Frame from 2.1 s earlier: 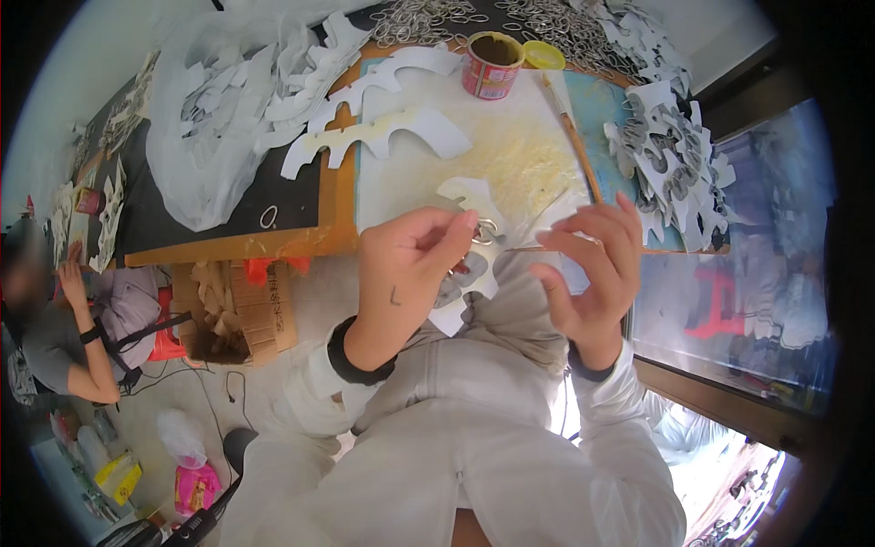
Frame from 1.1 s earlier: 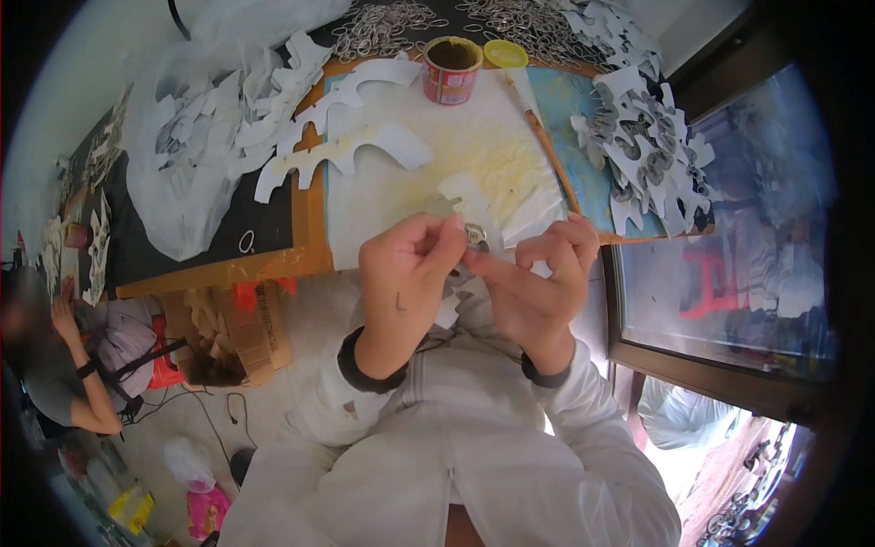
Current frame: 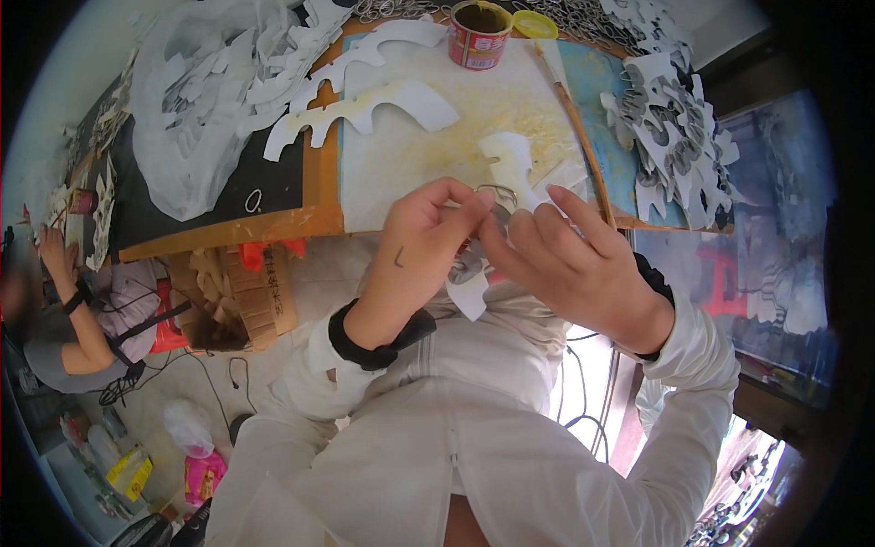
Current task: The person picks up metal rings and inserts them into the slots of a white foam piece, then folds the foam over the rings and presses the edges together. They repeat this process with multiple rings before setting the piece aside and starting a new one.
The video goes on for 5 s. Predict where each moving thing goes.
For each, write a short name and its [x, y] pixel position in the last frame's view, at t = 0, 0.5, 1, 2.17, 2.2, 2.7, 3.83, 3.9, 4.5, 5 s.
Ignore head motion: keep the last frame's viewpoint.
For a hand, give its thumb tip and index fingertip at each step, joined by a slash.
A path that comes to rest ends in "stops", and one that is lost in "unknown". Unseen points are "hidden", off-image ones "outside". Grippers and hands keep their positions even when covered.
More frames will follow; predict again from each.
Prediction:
white scalloped foam piece with rings: [503, 216] [494, 229] [505, 233] [481, 188] [485, 183] [495, 177] [501, 200] [504, 200] [504, 224] [486, 208]
oval metal ring: [496, 197] [496, 198] [512, 204] [482, 208] [481, 205] [487, 207] hidden hidden [483, 228] [477, 200]
left hand: [490, 196]/[485, 218] [486, 202]/[480, 213] [498, 211]/[492, 220] [475, 221]/[469, 217] [472, 217]/[468, 211] [470, 221]/[474, 199] [489, 208]/[475, 218] [491, 211]/[477, 219] [482, 211]/[475, 212] [466, 183]/[457, 189]
right hand: [509, 252]/[487, 223] [509, 231]/[542, 202] [527, 209]/[526, 190] [500, 211]/[504, 201] [500, 209]/[505, 200] [510, 214]/[510, 200] [495, 223]/[506, 195] [498, 220]/[509, 192] [488, 205]/[486, 196] [503, 200]/[488, 193]

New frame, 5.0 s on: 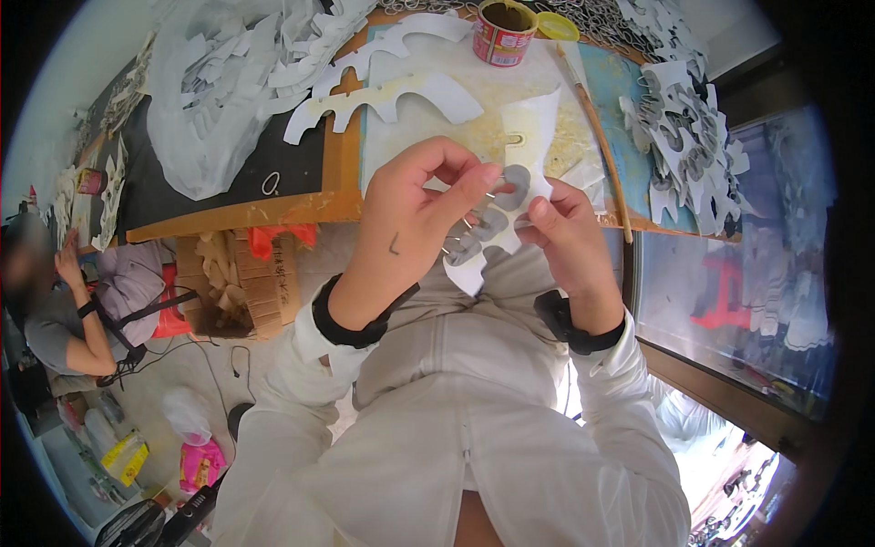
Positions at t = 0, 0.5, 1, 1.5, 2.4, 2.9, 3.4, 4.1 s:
white scalloped foam piece with rings: [509, 198] [514, 206] [527, 189] [518, 190] [526, 203] [509, 225] [494, 178] [414, 118]
oval metal ring: [500, 190] [504, 198] [513, 175] [510, 165] [533, 175] [502, 187] [467, 202] [362, 138]
thin pick tool: hidden hidden hidden hidden hidden hidden [510, 243] [622, 1]
left hand: [492, 172]/[481, 178] [497, 177]/[483, 187] [496, 164]/[492, 184] [489, 203]/[471, 214] [463, 226]/[447, 234] [484, 228]/[474, 212] [461, 174]/[489, 183] [357, 127]/[378, 137]
right hand: [525, 192]/[509, 185] [494, 213]/[494, 195] [507, 200]/[496, 188] [500, 193]/[498, 173] [542, 186]/[522, 178] [463, 245]/[477, 225] [487, 265]/[498, 241] outside

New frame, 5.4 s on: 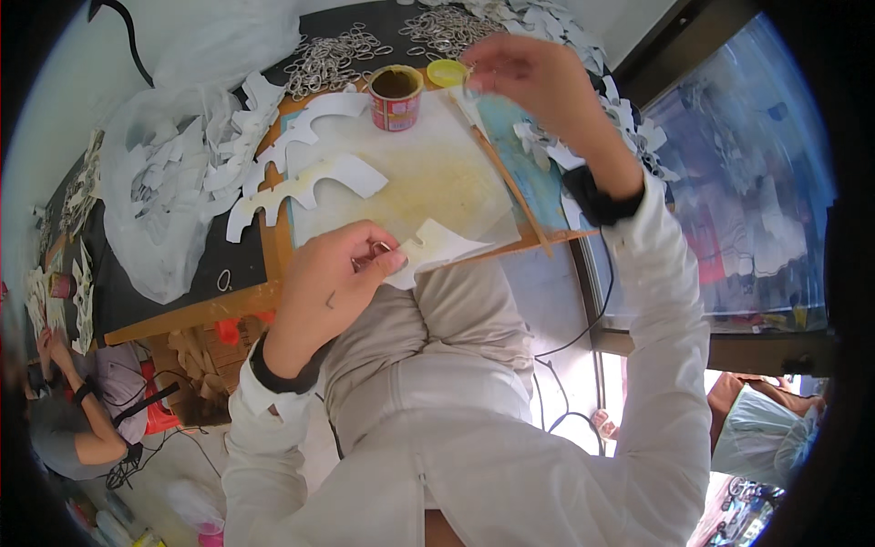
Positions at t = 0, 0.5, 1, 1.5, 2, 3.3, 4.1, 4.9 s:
white scalloped foam piece with rings: [418, 254] [436, 275] [434, 271] [443, 265] [442, 265] [455, 262] [435, 301] [459, 316]
oval metal ring: [381, 249] [413, 251] [411, 258] [409, 264] hidden hidden [420, 280] hidden
oval metal ring: [469, 79] [449, 246] [446, 247] [442, 249] [440, 247] [464, 285] [450, 258] [467, 268]
left hand: [402, 255]/[394, 252] [423, 269]/[412, 258] [421, 266]/[413, 257] [438, 276]/[419, 261] [429, 266]/[413, 259] [428, 274]/[433, 265] [454, 283]/[448, 270] [445, 258]/[453, 273]
right hand: [483, 77]/[473, 64] [452, 243]/[448, 226] [448, 238]/[443, 226] [449, 242]/[437, 231] [446, 239]/[438, 228] [478, 266]/[481, 257] [476, 266]/[458, 261] [488, 264]/[478, 261]

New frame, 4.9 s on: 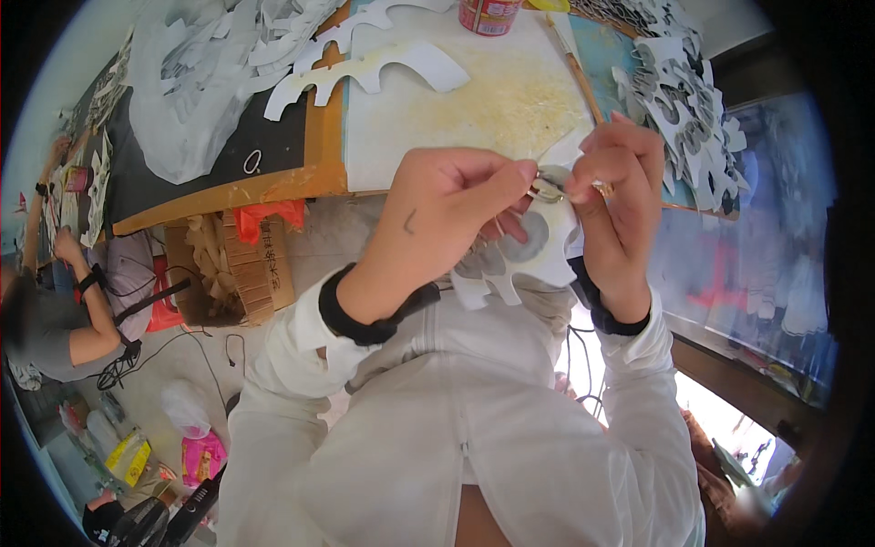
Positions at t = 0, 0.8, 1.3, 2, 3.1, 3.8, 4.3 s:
white scalloped foam piece with rings: [526, 243] [512, 202] [500, 203] [508, 188] [471, 182] [508, 144] [514, 158]
oval metal ring: [547, 189] [517, 175] [513, 166] [504, 152] [464, 152] [501, 157] [497, 161]
thin pick tool: [596, 187] hidden hidden [560, 149] hidden hidden [552, 182]
left hand: [526, 169]/[528, 192] [503, 175]/[502, 183] [500, 157]/[503, 173] [507, 171]/[499, 152] [449, 147]/[439, 151] [489, 168]/[476, 161] [485, 175]/[496, 151]
right hand: [569, 192]/[564, 183] [523, 191]/[548, 177] [526, 212]/[523, 195] [549, 176]/[569, 140] [585, 137]/[598, 116] [518, 150]/[520, 145] [527, 170]/[526, 157]

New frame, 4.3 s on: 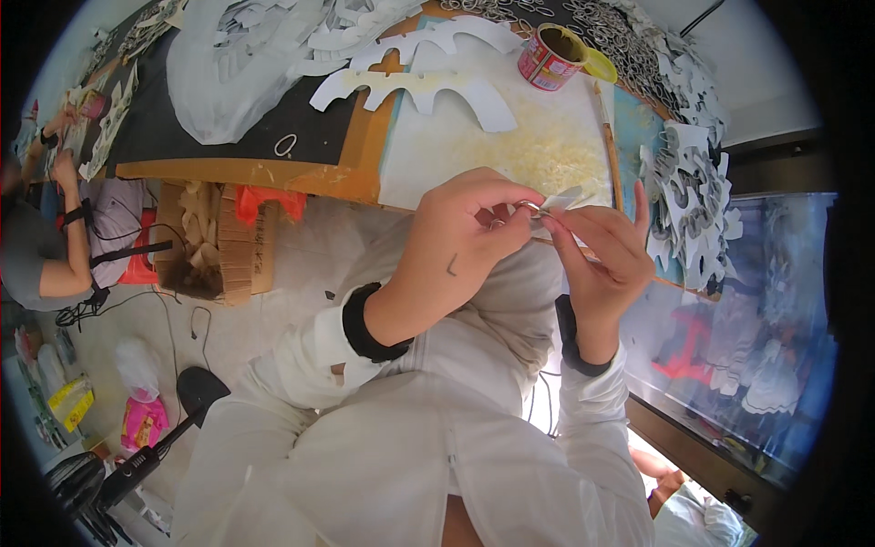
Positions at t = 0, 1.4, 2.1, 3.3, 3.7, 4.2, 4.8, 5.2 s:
white scalloped foam piece with rings: [547, 212] [533, 201] [530, 224] [510, 257] [532, 232] [539, 236] [529, 232] [542, 236]
oval metal ring: hidden hidden hidden [507, 246] [539, 211] [535, 225] [547, 209] [569, 209]
oval metal ring: [530, 211] [516, 230] [520, 253] [539, 209] [569, 188] [561, 201] [575, 184] [598, 197]
left hand: [518, 220]/[533, 201] [522, 218]/[513, 184] [539, 237]/[513, 172] [540, 192]/[512, 213] [501, 167]/[492, 210] [525, 253]/[510, 241] [504, 248]/[495, 237] [499, 234]/[494, 232]
right hand: [553, 225]/[558, 214] [525, 239]/[542, 203] [539, 245]/[531, 208] [526, 222]/[523, 199] [565, 209]/[553, 193] [548, 216]/[542, 208] [544, 226]/[547, 216] [554, 225]/[553, 220]

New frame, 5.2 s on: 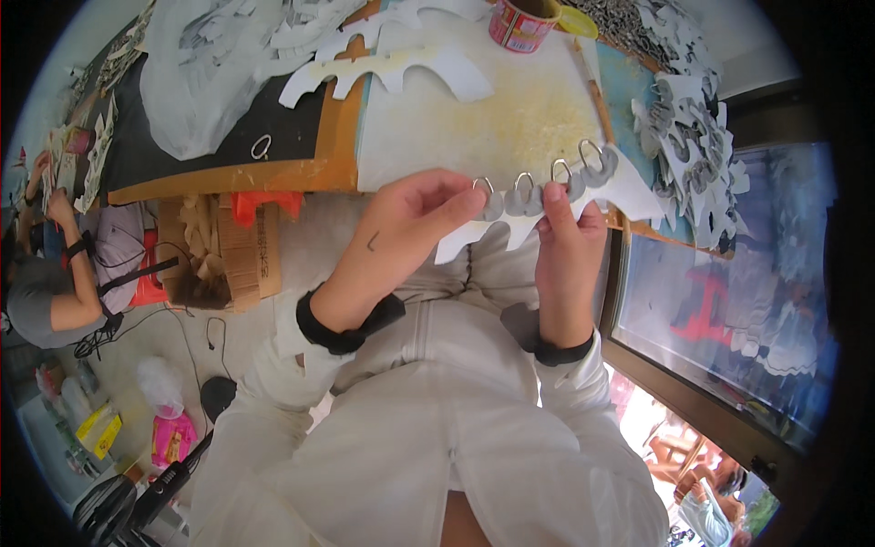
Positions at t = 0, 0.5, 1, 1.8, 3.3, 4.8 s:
white scalloped foam piece with rings: [540, 205] [533, 208] [521, 193] [681, 148] hidden hidden
white scalloped foam piece with glue: [387, 67] [387, 67] [387, 67] [387, 67] [393, 76] [486, 34]
oval metal ring: [561, 172] [562, 187] [539, 167] hidden hidden hidden
oval metal ring: [591, 156] [600, 179] [574, 162] hidden hidden hidden
left hand: [486, 206]/[483, 204] [469, 199]/[459, 212] [494, 189]/[469, 178] [440, 178]/[448, 143] [309, 81]/[296, 94] unknown
right hand: [547, 191]/[546, 186] [530, 198]/[536, 188] [512, 183]/[518, 206] [720, 148]/[738, 132] [471, 110]/[483, 80] [727, 361]/[722, 327]

